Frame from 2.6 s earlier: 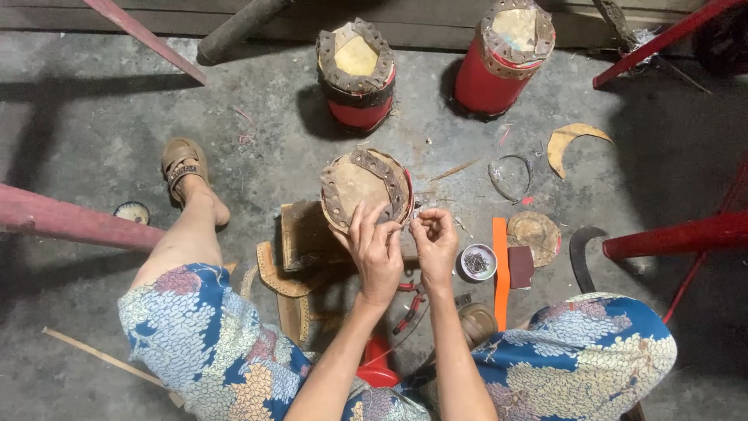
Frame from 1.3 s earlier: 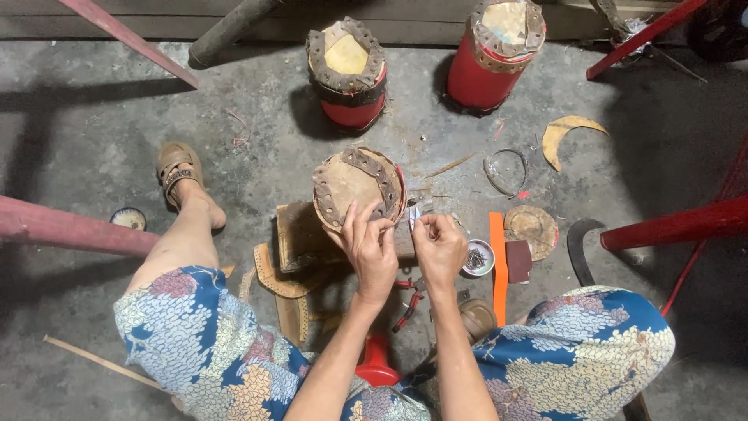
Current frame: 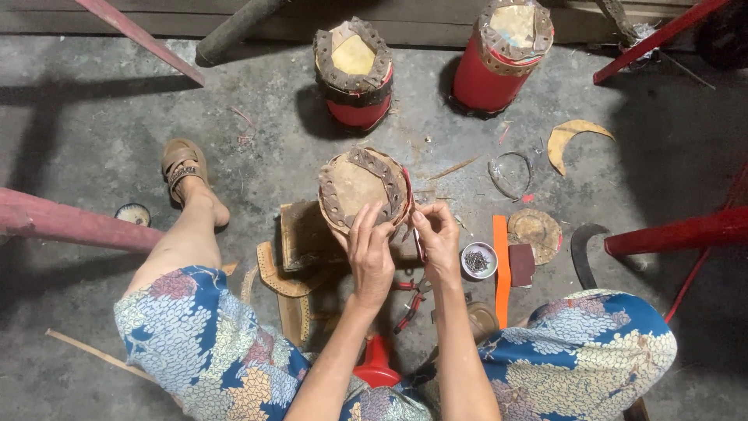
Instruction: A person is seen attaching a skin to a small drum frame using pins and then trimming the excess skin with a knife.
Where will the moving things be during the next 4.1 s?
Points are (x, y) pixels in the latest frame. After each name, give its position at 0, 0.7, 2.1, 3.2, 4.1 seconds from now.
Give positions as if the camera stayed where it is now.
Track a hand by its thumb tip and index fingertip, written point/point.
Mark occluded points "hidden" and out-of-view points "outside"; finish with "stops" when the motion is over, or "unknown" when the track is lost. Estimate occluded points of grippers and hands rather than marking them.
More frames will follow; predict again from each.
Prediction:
red-handled utility knife: (418, 241) (421, 237) (423, 230) (422, 227) (423, 223)

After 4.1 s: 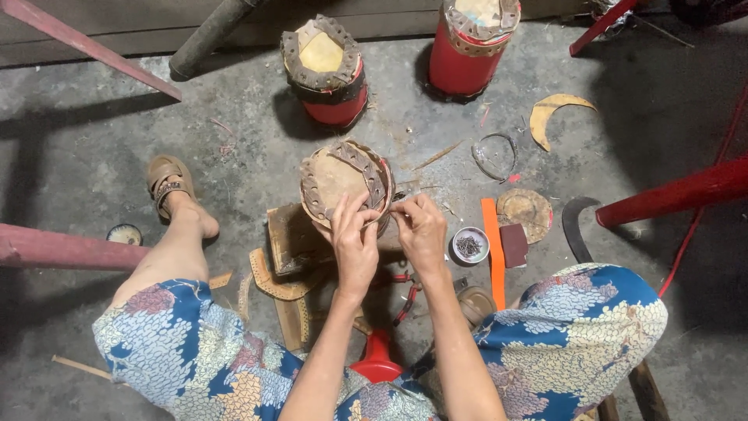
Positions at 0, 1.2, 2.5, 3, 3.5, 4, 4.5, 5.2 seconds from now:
red-handled utility knife: (403, 215) (403, 217) (406, 232) (400, 237) stops

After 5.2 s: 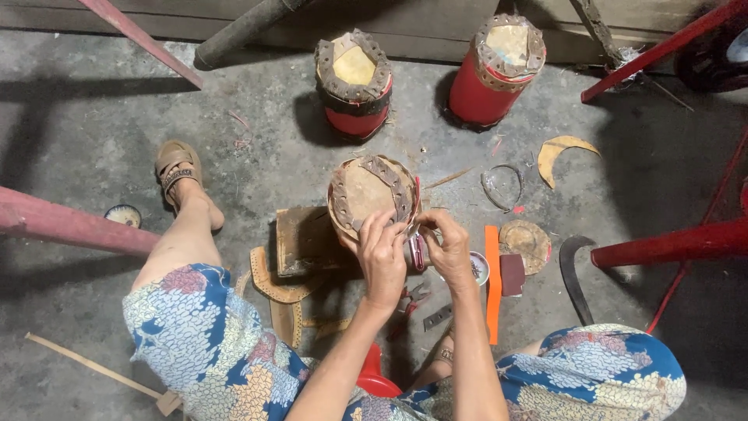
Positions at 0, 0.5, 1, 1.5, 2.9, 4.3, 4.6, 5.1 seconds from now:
red-handled utility knife: (417, 249) (418, 250) (418, 249) (417, 248) (421, 243) (428, 244) (426, 243) (426, 233)
right hand: (417, 228)/(414, 219) (418, 228)/(413, 227) (417, 230)/(415, 222) (412, 232)/(419, 216) (413, 207)/(411, 206) (412, 205)/(415, 204) (411, 204)/(415, 203) (421, 235)/(421, 228)

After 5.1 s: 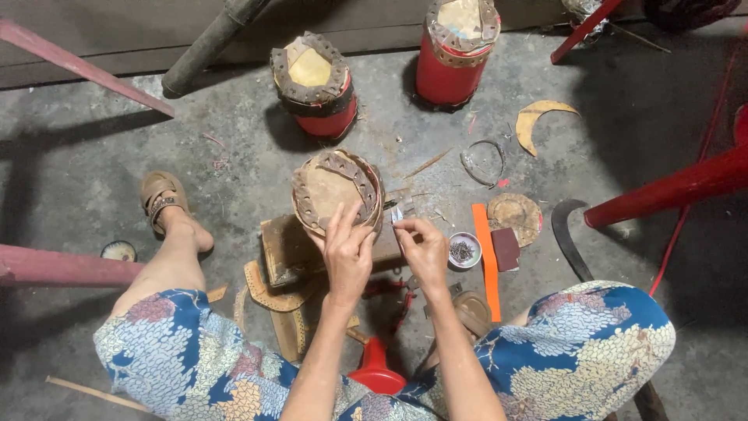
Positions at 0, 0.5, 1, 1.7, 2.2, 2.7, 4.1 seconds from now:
right hand: (394, 229)/(393, 221) (396, 229)/(390, 224) (394, 229)/(390, 224) (387, 225)/(384, 221) (385, 225)/(382, 220) (382, 222)/(386, 212) (379, 226)/(375, 221)

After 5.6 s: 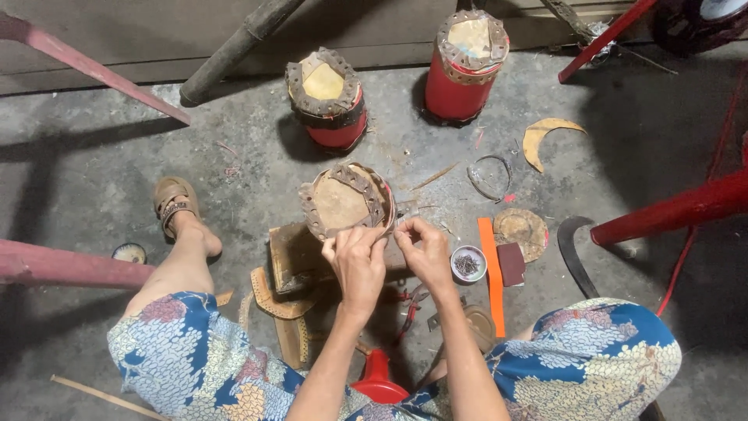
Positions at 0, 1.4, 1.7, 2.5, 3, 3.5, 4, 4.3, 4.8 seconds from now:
red-handled utility knife: (409, 237) (406, 239) (402, 243) (403, 249) stops
left hand: (385, 242)/(386, 234) (373, 238)/(382, 232) (372, 237)/(380, 231) (369, 238)/(375, 231) (378, 244)/(379, 237) (368, 243)/(379, 236) (364, 242)/(382, 230) (367, 242)/(377, 230) (370, 240)/(370, 227)

